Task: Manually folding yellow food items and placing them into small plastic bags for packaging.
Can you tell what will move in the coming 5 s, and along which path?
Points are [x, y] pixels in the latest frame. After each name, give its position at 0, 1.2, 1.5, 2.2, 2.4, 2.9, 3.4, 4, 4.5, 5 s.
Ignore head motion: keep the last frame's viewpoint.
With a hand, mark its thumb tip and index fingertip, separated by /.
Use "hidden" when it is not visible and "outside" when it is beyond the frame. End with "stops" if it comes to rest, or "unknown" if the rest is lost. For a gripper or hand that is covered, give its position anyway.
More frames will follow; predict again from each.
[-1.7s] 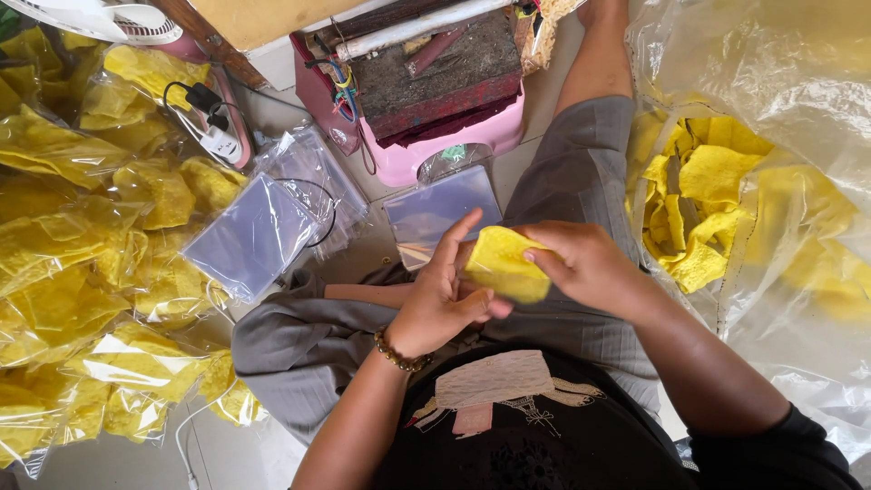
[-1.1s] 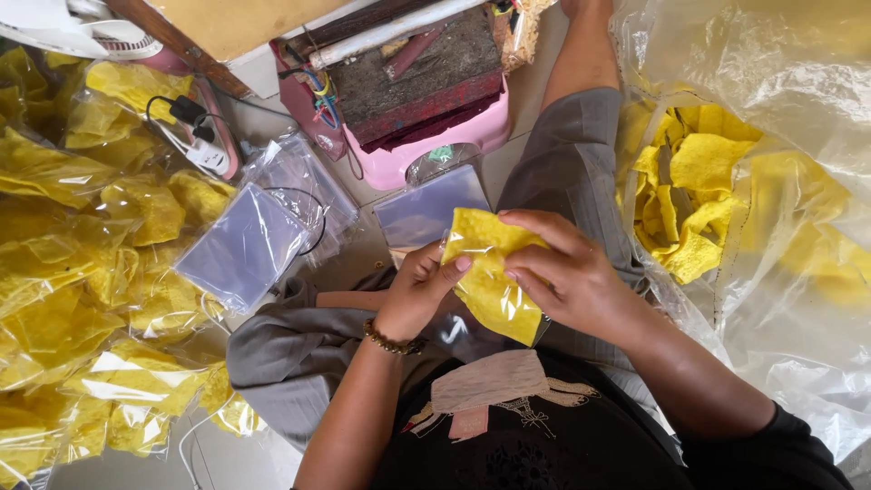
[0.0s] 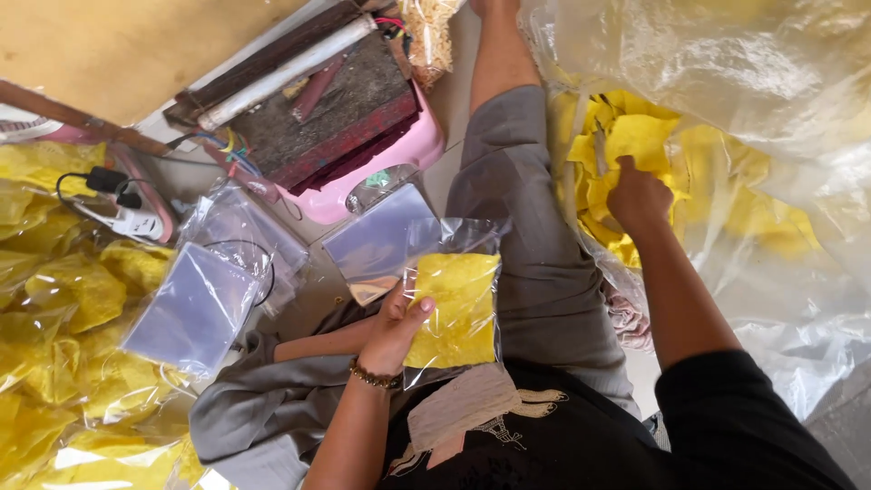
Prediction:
small clear plastic bag: [453, 299] [445, 346] [444, 352] [452, 363] [449, 346] [470, 349] [455, 322] [460, 331] [441, 319] [444, 338]
flat yellow cracker: [453, 310] [439, 373] [436, 383] [443, 395] [448, 379] [467, 378] [461, 354] [452, 367] hidden hidden
flat yellow cracker: hidden [454, 292] [459, 303] [457, 344] [447, 331] [471, 342] [446, 332] [459, 331] [436, 324] [432, 338]
narrow curled yellow cracker: hidden hidden hidden hidden hidden hidden hidden [603, 200] [479, 273] [460, 305]
left hand: [415, 305]/[416, 275] [445, 334]/[443, 287] [435, 327]/[445, 297] [435, 301]/[455, 272] [402, 284]/[427, 254] [456, 320]/[452, 272] [432, 293]/[448, 276] [445, 329]/[438, 267] [463, 344]/[435, 269] [445, 333]/[439, 286]
right hand: [611, 189]/[618, 163] [488, 277]/[467, 264] [495, 288]/[470, 291] [467, 324]/[447, 310] [460, 338]/[442, 303] [470, 315]/[458, 315] [512, 256]/[493, 248] [596, 202]/[598, 193] [502, 278]/[511, 259] [472, 307]/[451, 273]

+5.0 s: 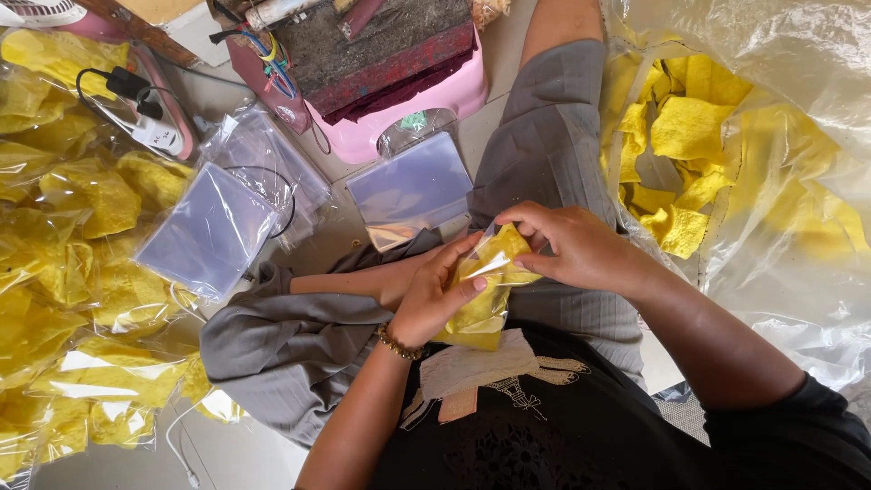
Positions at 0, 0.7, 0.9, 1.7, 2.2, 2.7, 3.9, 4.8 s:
small clear plastic bag: [483, 289] [477, 303] [475, 308] [466, 333] [458, 339] [468, 284] [484, 289] [457, 338]
flat yellow cracker: [472, 286] [458, 304] [459, 305] [459, 339] [454, 341] [456, 285] [470, 285] hidden
narrow curled yellow cracker: [506, 256] [492, 269] [495, 264] [491, 291] [481, 317] [499, 260] [511, 256] hidden
left hand: [487, 282]/[482, 236] [439, 249]/[467, 245] [437, 246]/[468, 242] [446, 275]/[475, 269] [441, 275]/[460, 285] [462, 316]/[442, 224] [463, 302]/[447, 243] [460, 315]/[467, 267]
right hand: [519, 259]/[502, 221] [529, 296]/[504, 248] [514, 280]/[510, 270] [496, 304]/[492, 297] [491, 319]/[500, 315] [497, 237]/[503, 238] [484, 267]/[498, 236] [476, 314]/[479, 319]

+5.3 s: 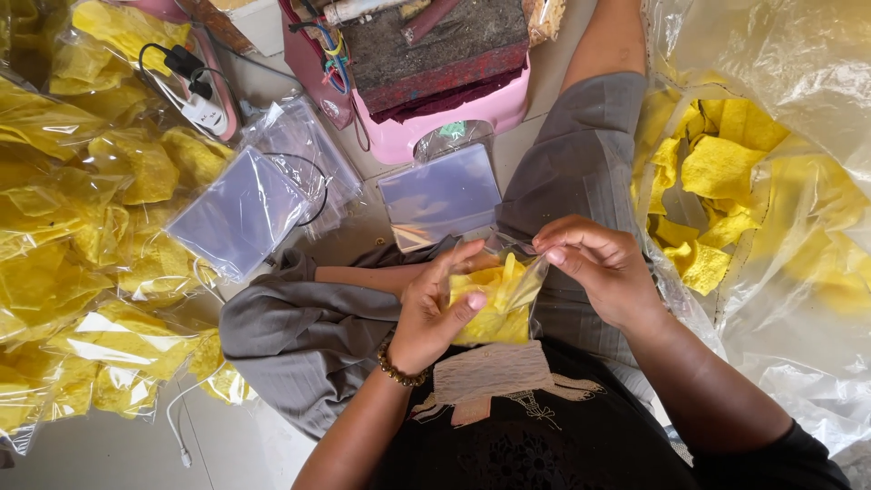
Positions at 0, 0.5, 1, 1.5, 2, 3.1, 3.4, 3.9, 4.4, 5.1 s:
small clear plastic bag: [498, 289] [485, 296] [472, 286] [473, 286] [473, 268] [444, 109] [444, 74] [443, 70] [446, 197] [504, 436]
left hand: [478, 290]/[476, 237] [457, 279]/[454, 223] [446, 270]/[442, 227] [434, 279]/[448, 238] [409, 247]/[410, 259] [389, 67]/[392, 76] [376, 22]/[378, 25] [374, 15]/[373, 20] [427, 180]/[433, 182] outside/[438, 481]
right hand: [551, 253]/[542, 247] [556, 248]/[534, 248] [539, 247]/[512, 235] [534, 248]/[516, 240] [551, 245]/[547, 254] [505, 25]/[509, 33] outside outside [455, 170]/[443, 167] [508, 395]/[464, 303]

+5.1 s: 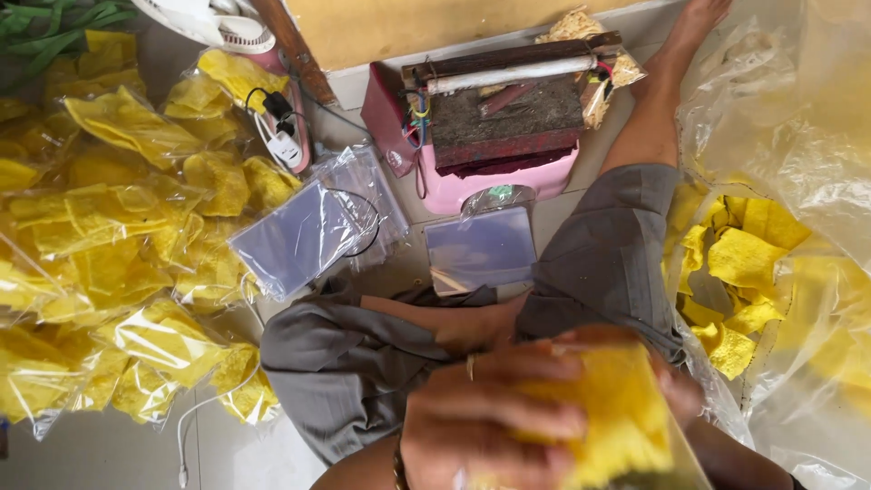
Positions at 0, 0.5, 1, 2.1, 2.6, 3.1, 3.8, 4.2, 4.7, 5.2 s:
small clear plastic bag: [606, 419] [502, 389] hidden hidden hidden hidden hidden hidden hidden hidden
small yellow cracker fragment: hidden hidden hidden [762, 307] [775, 328] hidden hidden hidden hidden hidden
small clear plastic bag: hidden hidden hidden [424, 261] [424, 268] [424, 266] [425, 268] [455, 253] [532, 268] [497, 269]
large square yellow cracker: [744, 259] [744, 259] [744, 259] [744, 259] [744, 259] [744, 259] [747, 254] [746, 246] [526, 326] [499, 291]
left hand: [539, 478]/[558, 442] [425, 425]/[429, 408] [226, 239]/[228, 212] [428, 263]/[401, 234] [407, 247]/[400, 242] [416, 259]/[410, 253] [425, 258]/[426, 252] [449, 275]/[447, 244] [504, 286]/[511, 282] [501, 311]/[516, 281]
right hand: [601, 392]/[550, 320] [556, 372]/[523, 336] [640, 277]/[649, 248] [743, 305]/[748, 304] [788, 331]/[775, 319] [831, 379]/[809, 380] [721, 269]/[750, 243] [780, 265]/[781, 254] [602, 315]/[591, 305] [544, 307]/[537, 298]

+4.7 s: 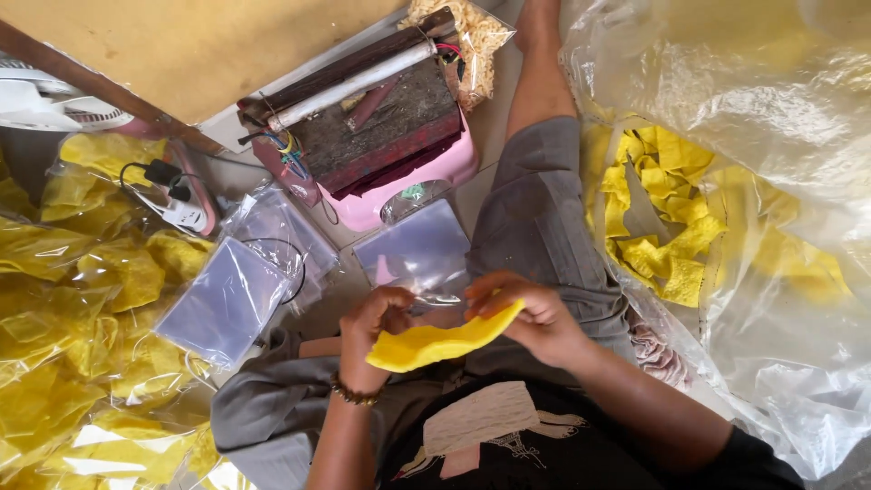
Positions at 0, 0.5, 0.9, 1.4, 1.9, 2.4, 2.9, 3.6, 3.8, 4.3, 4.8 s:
small clear plastic bag: [422, 289] [394, 297] [444, 260] [452, 294] [467, 289] [490, 293] [464, 297] [479, 353] [478, 354] stops
large square yellow cracker: [444, 340] [415, 307] [447, 265] [456, 308] [473, 304] [492, 314] [457, 321] [464, 374] [463, 380] [466, 384] [456, 385]
folded yellow cracker: hidden hidden hidden hidden [651, 186] [555, 243] [526, 281] [501, 323] [488, 341] [484, 357] [486, 360]
curved yellow cracker: hidden hidden hidden hidden [658, 167] [577, 196] [554, 233] [518, 267] [501, 299] [483, 320] [480, 311]
left hand: [408, 310]/[410, 306] [413, 335]/[416, 303] [483, 337]/[432, 285] [446, 320]/[417, 282] [453, 308]/[436, 267] [474, 324]/[468, 266] [445, 319]/[444, 275] [468, 354]/[468, 299] [479, 349]/[477, 306] [480, 353]/[473, 298] [471, 341]/[466, 299]
right hand: [495, 321]/[483, 313] [451, 320]/[437, 317] [475, 289]/[464, 295] [614, 198]/[628, 172] [638, 197]/[670, 204] [571, 260]/[564, 230] [585, 299]/[572, 250] [538, 294]/[529, 280] [518, 324]/[511, 323] [504, 337]/[500, 328] [497, 351]/[492, 327]

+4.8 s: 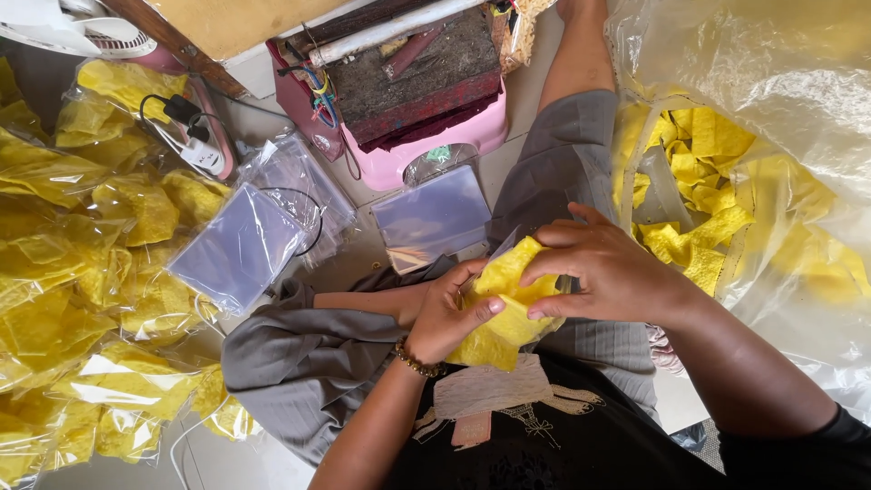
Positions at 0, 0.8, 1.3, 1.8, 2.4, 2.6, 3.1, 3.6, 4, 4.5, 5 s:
small clear plastic bag: [501, 313] [490, 317] [499, 321] [489, 315] [488, 282] [484, 275] [467, 243] [455, 224] [441, 112] [425, 103] [425, 115]
large square yellow cracker: [483, 343] [476, 342] [478, 341] [471, 338] [459, 309] hidden hidden hidden hidden hidden hidden
folded yellow cracker: [514, 321] [500, 319] [507, 320] [497, 317] [497, 295] [496, 291] [476, 249] [467, 228] [458, 124] [442, 110] [440, 129]
curved yellow cracker: [517, 269] [509, 272] [518, 248] [504, 272] [478, 254] [476, 253] [456, 197] [437, 145] [423, 105] [403, 87] [405, 102]
left hand: [502, 300]/[498, 261] [484, 270]/[489, 255] [479, 280]/[490, 259] [491, 290]/[481, 254] [455, 256]/[457, 225] [451, 265]/[453, 220] [406, 236]/[414, 244] [402, 220]/[404, 196] [378, 100]/[381, 106] [355, 62]/[359, 67] [352, 77]/[356, 81]
right hand: [531, 311]/[528, 287] [513, 274]/[491, 263] [534, 229]/[516, 217] [515, 275]/[494, 247] [539, 217]/[530, 171] [536, 221]/[526, 219] [535, 212]/[538, 221] [516, 217]/[512, 204] [485, 45]/[484, 44] [450, 17]/[452, 20] [460, 29]/[459, 35]

